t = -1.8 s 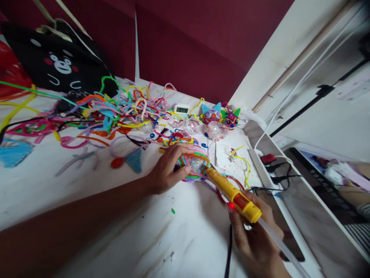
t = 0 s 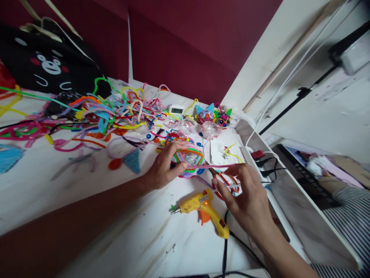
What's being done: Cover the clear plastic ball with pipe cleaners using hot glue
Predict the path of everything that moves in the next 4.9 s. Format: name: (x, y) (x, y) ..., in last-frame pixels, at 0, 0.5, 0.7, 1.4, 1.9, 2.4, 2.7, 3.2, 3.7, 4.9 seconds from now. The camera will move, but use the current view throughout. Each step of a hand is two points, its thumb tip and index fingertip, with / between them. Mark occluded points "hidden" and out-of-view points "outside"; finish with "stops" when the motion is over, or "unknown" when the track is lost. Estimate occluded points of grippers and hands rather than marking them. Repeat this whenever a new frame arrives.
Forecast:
pink pipe cleaner: (209, 167) (202, 170) (204, 172) (199, 162) (199, 158) (198, 155) (199, 154) (200, 152) (201, 150) (199, 148)
left hand: (186, 163)/(188, 150) (187, 165)/(189, 150) (188, 165)/(190, 151) (187, 164)/(190, 151) (187, 164)/(190, 151) (187, 164)/(193, 156) (187, 163)/(194, 157) (187, 163)/(198, 162) (187, 164)/(199, 162) (185, 166)/(200, 158)
right hand: (218, 180)/(226, 177) (206, 174)/(212, 164) (205, 178)/(206, 174) (204, 161)/(203, 162) (200, 158)/(201, 160) (199, 158)/(199, 159) (199, 156)/(201, 157) (202, 154)/(199, 155) (206, 151)/(201, 150) (203, 150)/(199, 146)

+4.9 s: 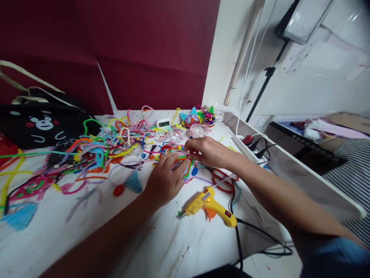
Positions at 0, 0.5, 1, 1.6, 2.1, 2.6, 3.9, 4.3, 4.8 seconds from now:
red-handled scissors: (220, 178) (220, 178) (220, 178) (219, 173) (217, 158) (218, 171) (209, 167) stops
pink pipe cleaner: (186, 153) (191, 149) stops
right hand: (190, 154)/(186, 152) (229, 181)/(225, 182) (237, 188)/(231, 188) (217, 178)/(215, 166) (216, 162)/(221, 153) (217, 178)/(213, 168) (207, 173)/(204, 165) (204, 175)/(205, 167) (204, 173)/(205, 166)

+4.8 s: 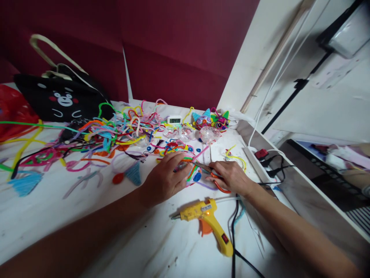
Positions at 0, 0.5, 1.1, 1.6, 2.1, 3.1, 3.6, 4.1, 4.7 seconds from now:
yellow hot glue gun: (207, 213) (207, 213) (207, 213) (207, 213) (207, 213) (207, 213) (206, 212) (207, 212) (235, 190)
red-handled scissors: (214, 174) (213, 174) (212, 174) (212, 174) (223, 169) (227, 177) stops
right hand: (208, 180)/(209, 172) (206, 178)/(208, 172) (208, 174)/(210, 173) (206, 174)/(210, 174) (218, 170)/(221, 166) (219, 218)/(219, 215) (215, 231)/(216, 220) (218, 230)/(220, 229) (248, 212)/(240, 198)

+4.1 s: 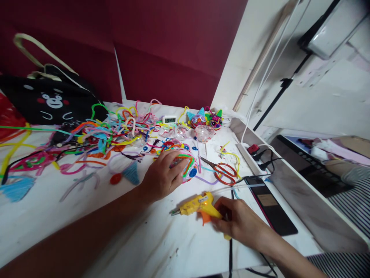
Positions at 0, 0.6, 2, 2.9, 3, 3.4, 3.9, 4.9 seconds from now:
yellow hot glue gun: (204, 205) (229, 182) (219, 165) stops
right hand: (215, 221)/(217, 220) (240, 200)/(234, 189) (220, 179)/(223, 169) (218, 179)/(221, 165) (218, 179)/(220, 166) (217, 178)/(221, 167) (218, 178)/(222, 169) (219, 181)/(221, 172)

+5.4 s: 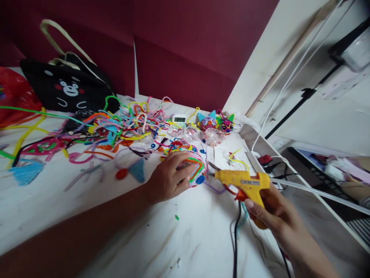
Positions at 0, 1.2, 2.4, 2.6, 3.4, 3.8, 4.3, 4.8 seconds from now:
yellow hot glue gun: (246, 183) (219, 209) stops
left hand: (186, 174)/(198, 169) (187, 176)/(199, 169) (187, 174)/(199, 163) (187, 172)/(199, 162) (184, 169)/(195, 154) (182, 168)/(189, 148) (182, 170)/(186, 149) (170, 152)/(171, 154)
right hand: (245, 199)/(245, 189) (203, 165)/(200, 164) (203, 162)/(200, 162) (204, 162)/(201, 162) (202, 163)/(202, 162) (198, 165)/(204, 153) (202, 164)/(200, 152) (205, 163)/(202, 154)

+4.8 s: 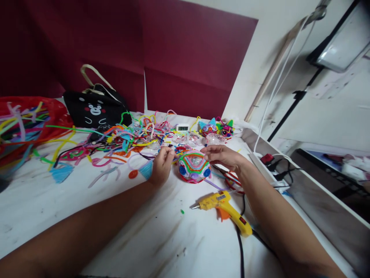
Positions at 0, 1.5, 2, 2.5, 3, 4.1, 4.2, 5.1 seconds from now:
left hand: (174, 151)/(175, 154) (175, 150)/(173, 152) (176, 153)/(172, 154) (175, 154)/(171, 155) (176, 150)/(174, 153) (175, 157)/(176, 165) (178, 165)/(180, 169) (185, 166)/(192, 153)

